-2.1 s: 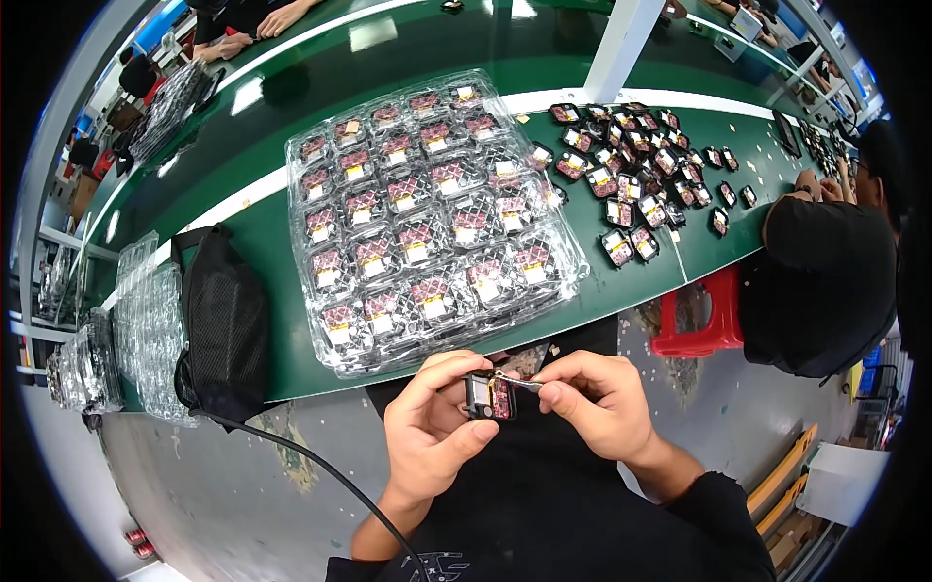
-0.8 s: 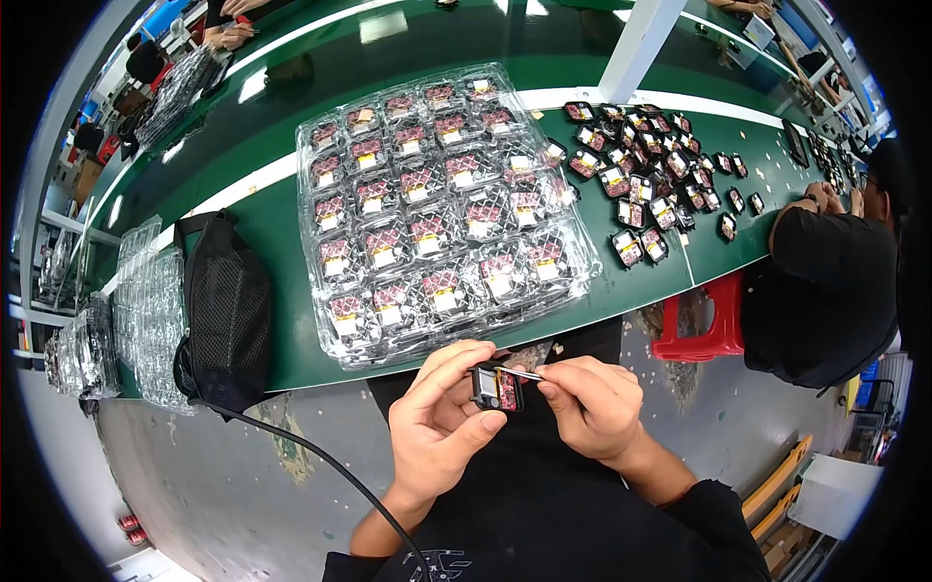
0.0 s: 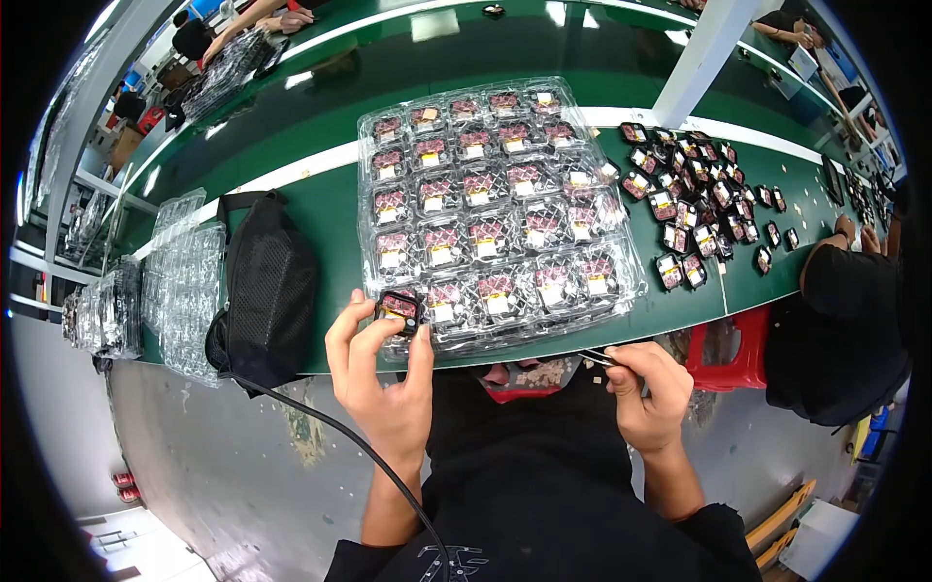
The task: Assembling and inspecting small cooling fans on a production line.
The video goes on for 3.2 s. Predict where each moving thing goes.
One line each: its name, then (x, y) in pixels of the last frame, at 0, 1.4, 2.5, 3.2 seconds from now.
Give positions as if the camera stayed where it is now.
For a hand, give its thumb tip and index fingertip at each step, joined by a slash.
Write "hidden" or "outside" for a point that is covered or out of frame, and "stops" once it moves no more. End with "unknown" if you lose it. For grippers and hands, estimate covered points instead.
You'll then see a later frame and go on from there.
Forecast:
metal tweezers: (599, 358) (661, 308) (590, 421) (556, 375)
small black module with red circuit board: (398, 313) (411, 304) (423, 295) (423, 295)
small black module with red circuit board: (668, 272) (656, 286) (559, 408) (546, 390)
left hand: (419, 336)/(394, 322) (416, 333)/(409, 317) (554, 450)/(550, 354) (530, 429)/(528, 340)
right hand: (602, 366)/(613, 352) (654, 304)/(664, 290) (553, 452)/(578, 404) (574, 384)/(581, 371)

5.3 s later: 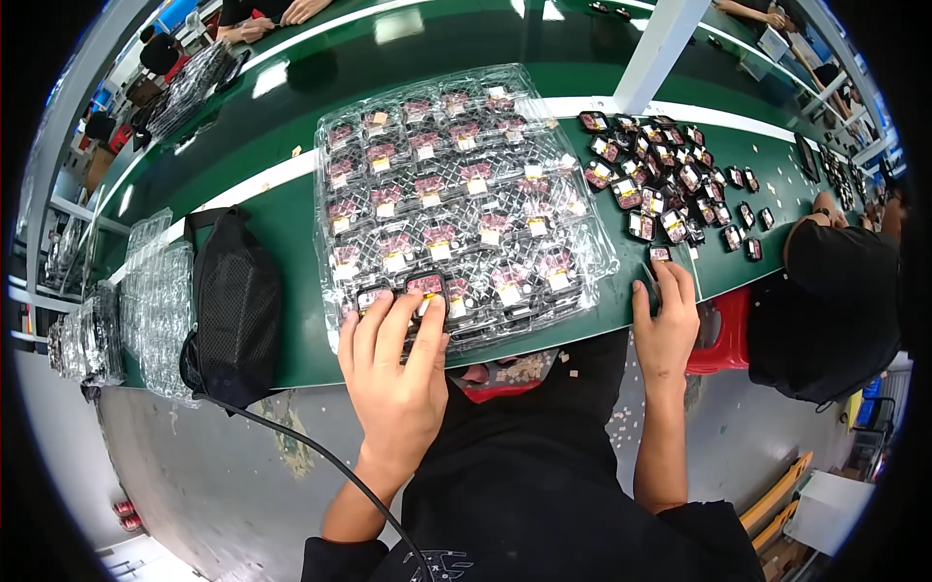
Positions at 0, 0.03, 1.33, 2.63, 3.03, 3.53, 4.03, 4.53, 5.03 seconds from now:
metal tweezers: (651, 284) (651, 284) (659, 361) (535, 386) (534, 383) (531, 383) (520, 383) (561, 426) (503, 360)
small black module with red circuit board: (660, 256) (660, 256) (627, 335) (509, 402) (507, 401) (506, 399) (500, 396) (507, 394) (491, 297)
left hand: (432, 336)/(433, 300) (430, 334)/(431, 299) (535, 427)/(533, 383) (521, 443)/(491, 365) (519, 441)/(491, 365) (522, 438)/(492, 365) (516, 433)/(485, 364) (519, 402)/(491, 392) (458, 351)/(433, 330)
right hand: (646, 282)/(657, 264) (646, 282)/(657, 263) (608, 359)/(644, 326) (549, 394)/(562, 379) (546, 389)/(560, 376) (542, 388)/(554, 377) (541, 395)/(548, 383) (502, 415)/(513, 379) (509, 326)/(503, 300)

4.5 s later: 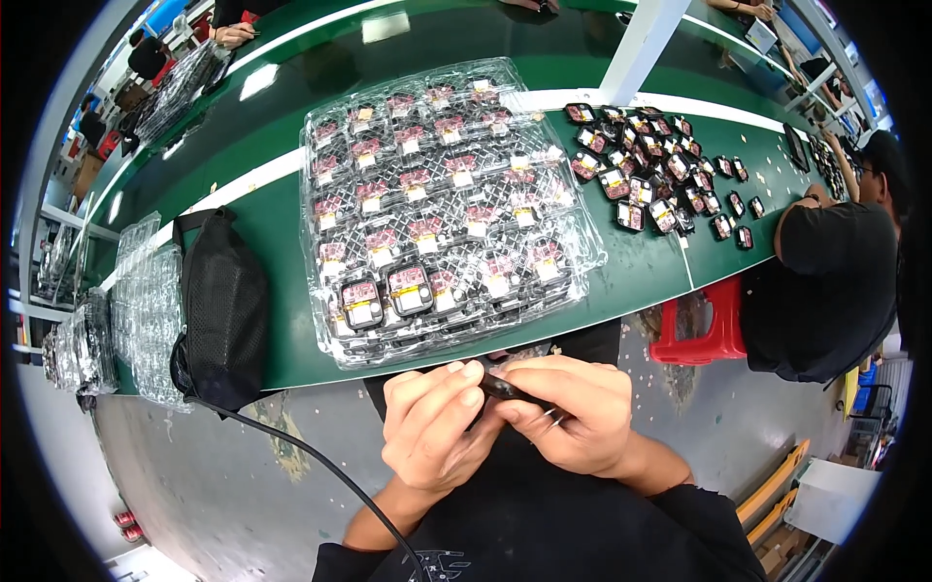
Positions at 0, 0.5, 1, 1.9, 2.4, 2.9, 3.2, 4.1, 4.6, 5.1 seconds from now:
metal tweezers: (555, 418) (493, 352) (467, 344) (641, 279) (563, 413) (527, 385) (527, 378) (518, 373) stops
small black module with red circuit board: (498, 387) (475, 292) (459, 269) stops
small black module with red circuit board: (629, 217) (629, 217) (629, 217) (623, 264) (531, 404) (506, 395) (510, 395) (502, 388) stops
left hand: (511, 396)/(482, 385) (447, 345)/(420, 323) (427, 319)/(424, 305) (472, 383)/(478, 371) (517, 447)/(524, 364) (475, 422)/(497, 354) (483, 419)/(501, 355) (484, 410)/(492, 350) (478, 403)/(492, 352) (474, 391)/(484, 344)
right hand: (493, 408)/(504, 372) (498, 318)/(491, 291) (486, 329)/(476, 291) (613, 277)/(643, 244) (524, 458)/(557, 369) (543, 386)/(549, 369) (546, 381)/(551, 370) (538, 383)/(543, 365) (537, 374)/(540, 364) (545, 374)/(539, 366)

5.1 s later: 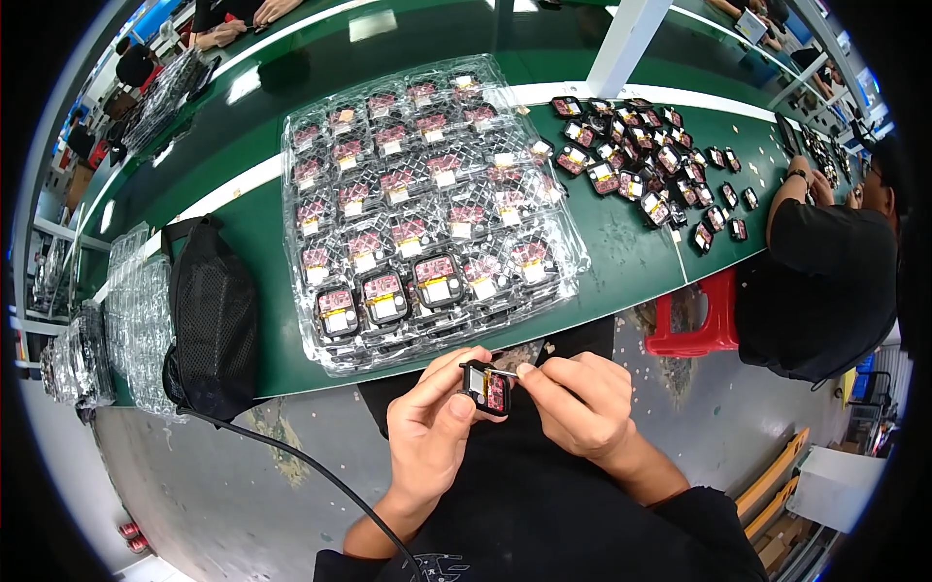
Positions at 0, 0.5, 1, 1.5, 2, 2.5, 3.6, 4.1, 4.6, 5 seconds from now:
metal tweezers: (504, 372) (560, 401) (496, 325) (609, 267) (596, 244) (642, 288) (507, 359) (506, 358) (510, 359) (502, 357)
small black module with red circuit board: (486, 388) (505, 403) (506, 264) (484, 270) stops
small black module with red circuit board: (601, 178) (601, 178) (601, 178) (601, 178) (600, 217) (614, 244) (487, 382) stops
left hand: (463, 397)/(473, 347) (525, 420)/(482, 373) (439, 340)/(432, 309) (421, 337)/(422, 312) (458, 324)/(444, 277) (498, 392)/(479, 366) (509, 424)/(475, 340) (512, 416)/(477, 334) (513, 414)/(481, 332) (509, 410)/(470, 329)
right hand: (536, 376)/(529, 369) (516, 438)/(526, 384) (523, 306)/(510, 278) (603, 262)/(588, 209) (590, 248)/(607, 233) (615, 276)/(632, 254) (540, 376)/(531, 358) (522, 367)/(533, 357) (521, 366)/(534, 355) (530, 365)/(530, 353)

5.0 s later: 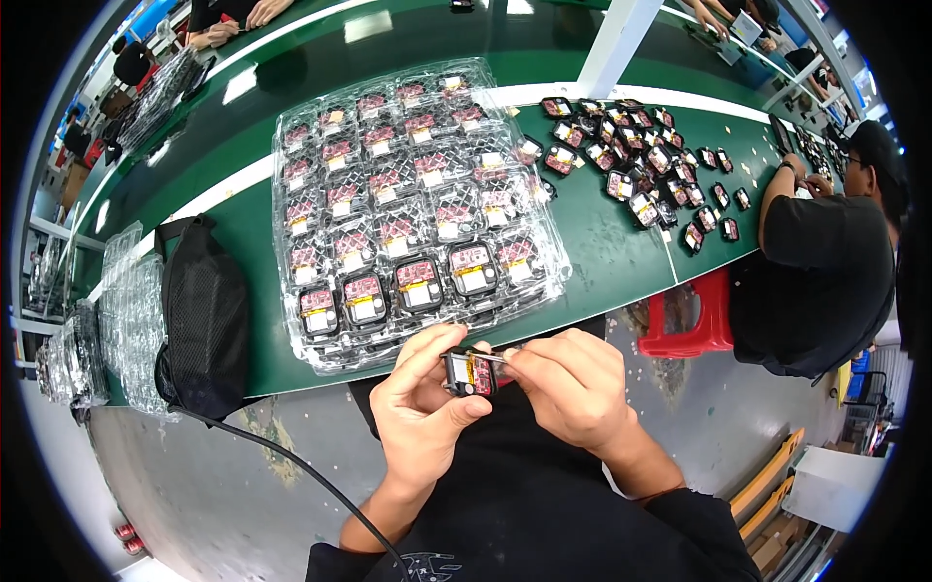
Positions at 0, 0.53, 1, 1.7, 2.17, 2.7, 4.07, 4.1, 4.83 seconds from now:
metal tweezers: (489, 356) hidden hidden (638, 245) (598, 381) (500, 371) (488, 360) (493, 358) (511, 239)
small black module with red circuit board: (470, 374) (527, 288) (521, 252) stops
small black module with red circuit board: (642, 210) (642, 210) (642, 210) (642, 214) (533, 367) (463, 384) (457, 375) (454, 377) (497, 195)
left hand: (495, 409)/(456, 328) (511, 372)/(446, 306) unknown
right hand: (518, 364)/(517, 353) (541, 317)/(547, 300) (560, 303)/(534, 273) (635, 243)/(648, 219) (526, 403)/(569, 352) (520, 394)/(504, 355) (520, 367)/(514, 346) (522, 365)/(516, 343) (540, 222)/(511, 203)

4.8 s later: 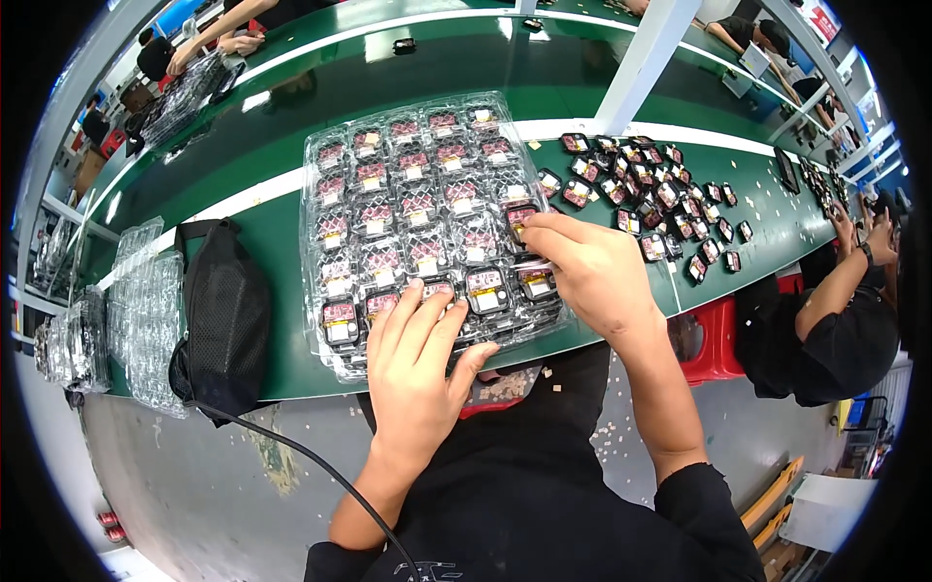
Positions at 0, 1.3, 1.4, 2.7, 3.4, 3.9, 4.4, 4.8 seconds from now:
metal tweezers: (530, 265) (637, 328) (633, 339) (508, 381) (515, 371) (509, 368) (510, 371) (513, 374)
small black module with red circuit board: hidden (590, 278) (579, 294) (476, 379) stops
left hand: (486, 348)/(456, 303) (514, 406)/(494, 367) (514, 408)/(495, 366) (481, 411)/(456, 339) (494, 416)/(461, 344) stops
right hand: (557, 251)/(532, 232) (597, 310)/(614, 287) (588, 330)/(606, 303) (552, 398)/(541, 376) (534, 384)/(539, 367) stops

